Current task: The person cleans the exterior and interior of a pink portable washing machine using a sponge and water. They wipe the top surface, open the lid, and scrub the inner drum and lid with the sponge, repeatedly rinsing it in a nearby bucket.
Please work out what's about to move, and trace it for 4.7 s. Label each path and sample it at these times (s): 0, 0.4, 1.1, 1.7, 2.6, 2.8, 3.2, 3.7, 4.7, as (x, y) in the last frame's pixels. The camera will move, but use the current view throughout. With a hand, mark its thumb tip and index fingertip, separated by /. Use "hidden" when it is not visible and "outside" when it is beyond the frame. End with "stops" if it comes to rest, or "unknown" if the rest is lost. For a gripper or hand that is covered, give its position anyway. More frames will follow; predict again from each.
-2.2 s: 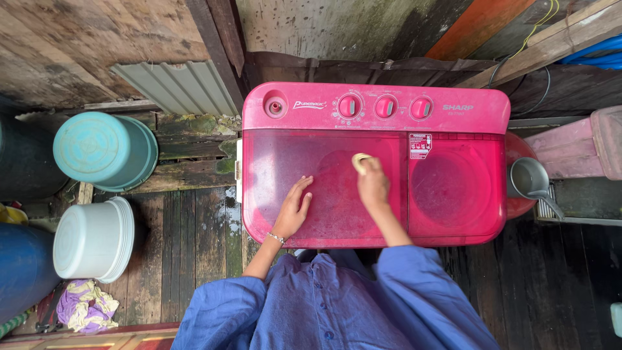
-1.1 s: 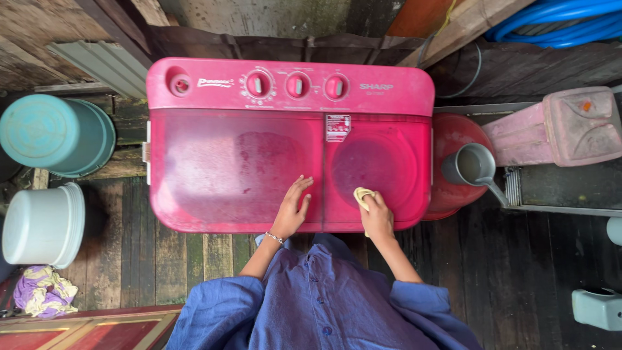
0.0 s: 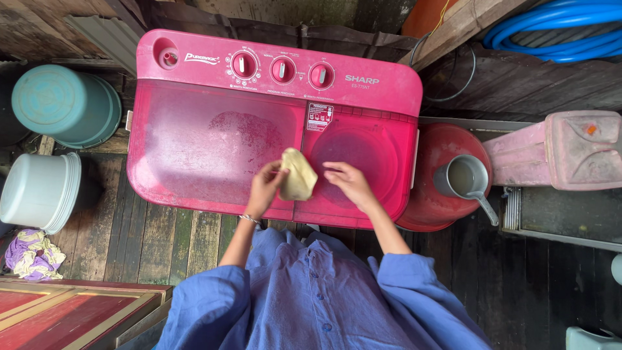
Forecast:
yellow cleaning cloth: (296, 175) (279, 171) (279, 177) (279, 177) (279, 177) (279, 177) (279, 177) (279, 177) (268, 168)
translucent pink spin-tub lid: (357, 165) (357, 165) (351, 164) (356, 162) (394, 73) (392, 72) (389, 73) (224, 87) (224, 87)
left hand: (285, 171)/(285, 162) (263, 162)/(256, 149) (320, 226)/(334, 206) (324, 231)/(339, 214) (377, 50)/(378, 37) (373, 41)/(385, 20) (365, 44)/(387, 14) (345, 89)/(365, 63) (270, 171)/(265, 163)
right hand: (330, 175)/(326, 165) (389, 192)/(394, 181) (347, 230)/(351, 202) (359, 232)/(359, 213) (429, 55)/(438, 36) (430, 43)/(438, 22) (430, 42)/(434, 23) (398, 118)/(408, 97) (269, 161)/(284, 137)

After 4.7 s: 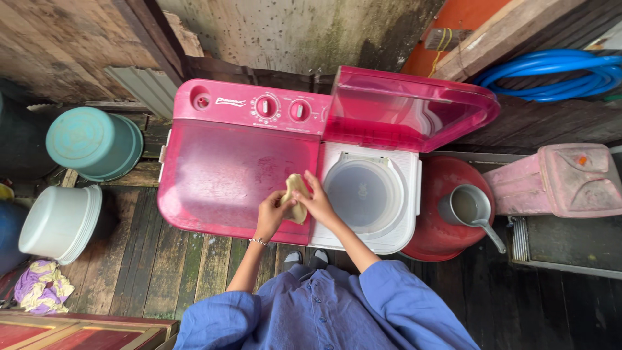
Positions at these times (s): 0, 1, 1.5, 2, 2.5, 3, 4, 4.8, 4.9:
yellow cleaning cloth: (296, 198) (409, 198) (456, 214) (459, 211) (458, 205) (475, 204) (468, 208) (457, 215) (464, 214)
left hand: (294, 202)/(289, 194) (355, 184)/(360, 179) (399, 191)/(401, 188) (442, 201)/(438, 196) (439, 211)/(436, 198) (459, 196)/(458, 202) (451, 211)/(450, 207) (439, 228)/(434, 224) (446, 227)/(439, 221)
right hand: (294, 192)/(306, 170) (416, 199)/(409, 190) (448, 211)/(445, 205) (449, 210)/(453, 206) (448, 208)/(450, 203) (463, 212)/(469, 199) (461, 213)/(461, 209) (462, 220)/(459, 212) (469, 220)/(466, 208)

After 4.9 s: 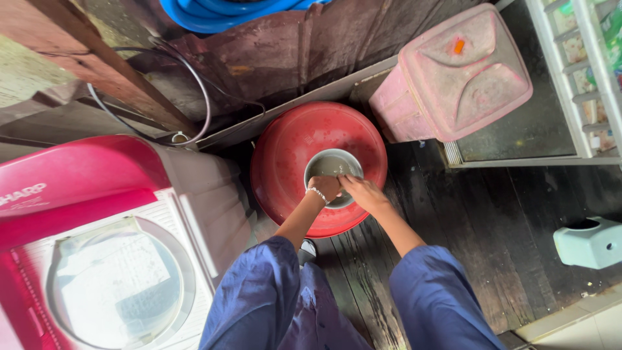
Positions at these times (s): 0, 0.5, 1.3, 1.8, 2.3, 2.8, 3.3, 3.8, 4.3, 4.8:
yellow cleaning cloth: (339, 185) (344, 185) (325, 224) (233, 283) (182, 304) (131, 326) (165, 330) (208, 297) (201, 255) (217, 249)
left hand: (339, 194)/(332, 188) (346, 184)/(340, 181) (308, 240)/(302, 226) (212, 293)/(208, 284) (138, 299)/(158, 279) (99, 328)/(111, 309) (138, 332)/(152, 313) (179, 326)/(190, 310) (159, 311)/(148, 304) (160, 304)/(143, 291)
right hand: (349, 187)/(341, 174) (346, 185)/(341, 179) (351, 207)/(343, 200) (256, 263)/(247, 254) (190, 287)/(187, 272) (145, 329)/(149, 309) (160, 332)/(164, 308) (197, 283)/(201, 282) (192, 264)/(198, 249) (211, 262)/(225, 253)

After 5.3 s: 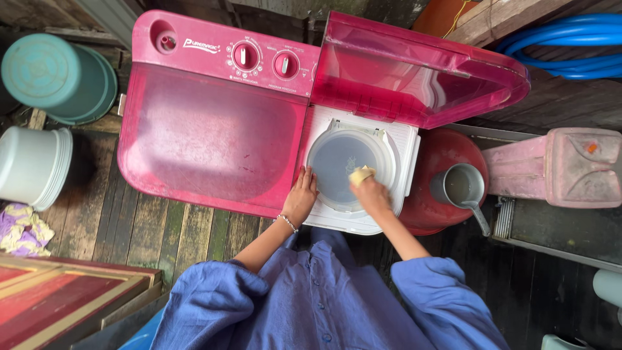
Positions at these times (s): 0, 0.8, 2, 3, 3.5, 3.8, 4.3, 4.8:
yellow cleaning cloth: (361, 176) (373, 155) (341, 135) (340, 125) (332, 139) (322, 163) stops
right hand: (351, 185)/(361, 180) (356, 160)/(364, 152) (338, 142)/(343, 140) (331, 128)/(339, 124) (330, 147)/(334, 143) (323, 173)/(325, 167) (321, 176)/(323, 170) (318, 174)/(323, 170)

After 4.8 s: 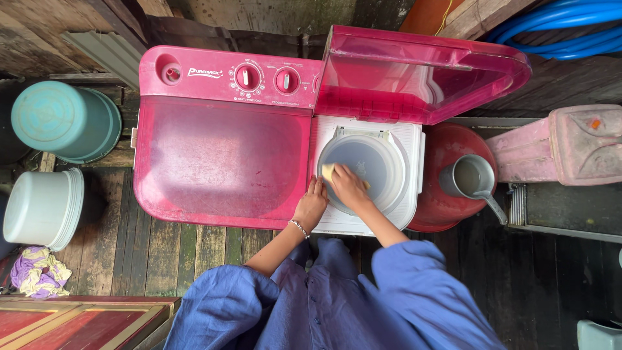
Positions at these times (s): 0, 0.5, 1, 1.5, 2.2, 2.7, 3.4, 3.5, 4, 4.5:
yellow cleaning cloth: (329, 172) (332, 186) (334, 193) (338, 194) (374, 184) (397, 186) (375, 175) (381, 188) (380, 173) (381, 165)
right hand: (330, 180)/(334, 176) (335, 197)/(335, 191) (336, 204)/(336, 197) (339, 204)/(344, 199) (371, 191)/(380, 189) (393, 189)/(400, 186) (375, 184)/(381, 182) (379, 195)/(384, 186) (378, 181)/(380, 172) (378, 173)/(384, 166)

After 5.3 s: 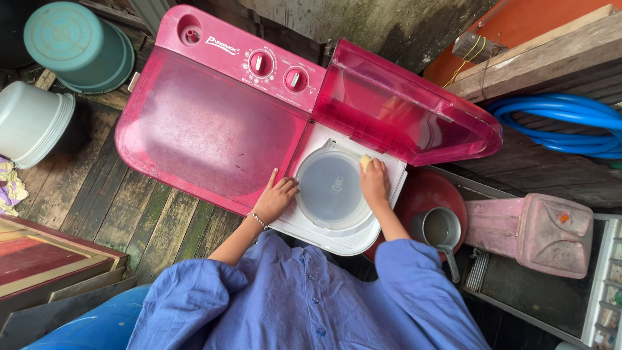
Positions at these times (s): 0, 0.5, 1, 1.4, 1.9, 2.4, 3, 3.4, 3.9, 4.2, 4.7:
yellow cleaning cloth: (365, 161) (362, 153) (353, 153) (337, 155) (315, 166) (304, 190) (318, 199) (316, 202) (319, 204) (314, 201) (314, 202)
right hand: (359, 166)/(367, 165) (356, 158)/(362, 154) (347, 158)/(353, 151) (332, 161)/(337, 154) (316, 176)/(318, 170) (308, 202)/(309, 198) (319, 209)/(317, 206) (318, 214)/(316, 209) (330, 214)/(323, 211) (326, 211)/(317, 207) (326, 211)/(318, 206)

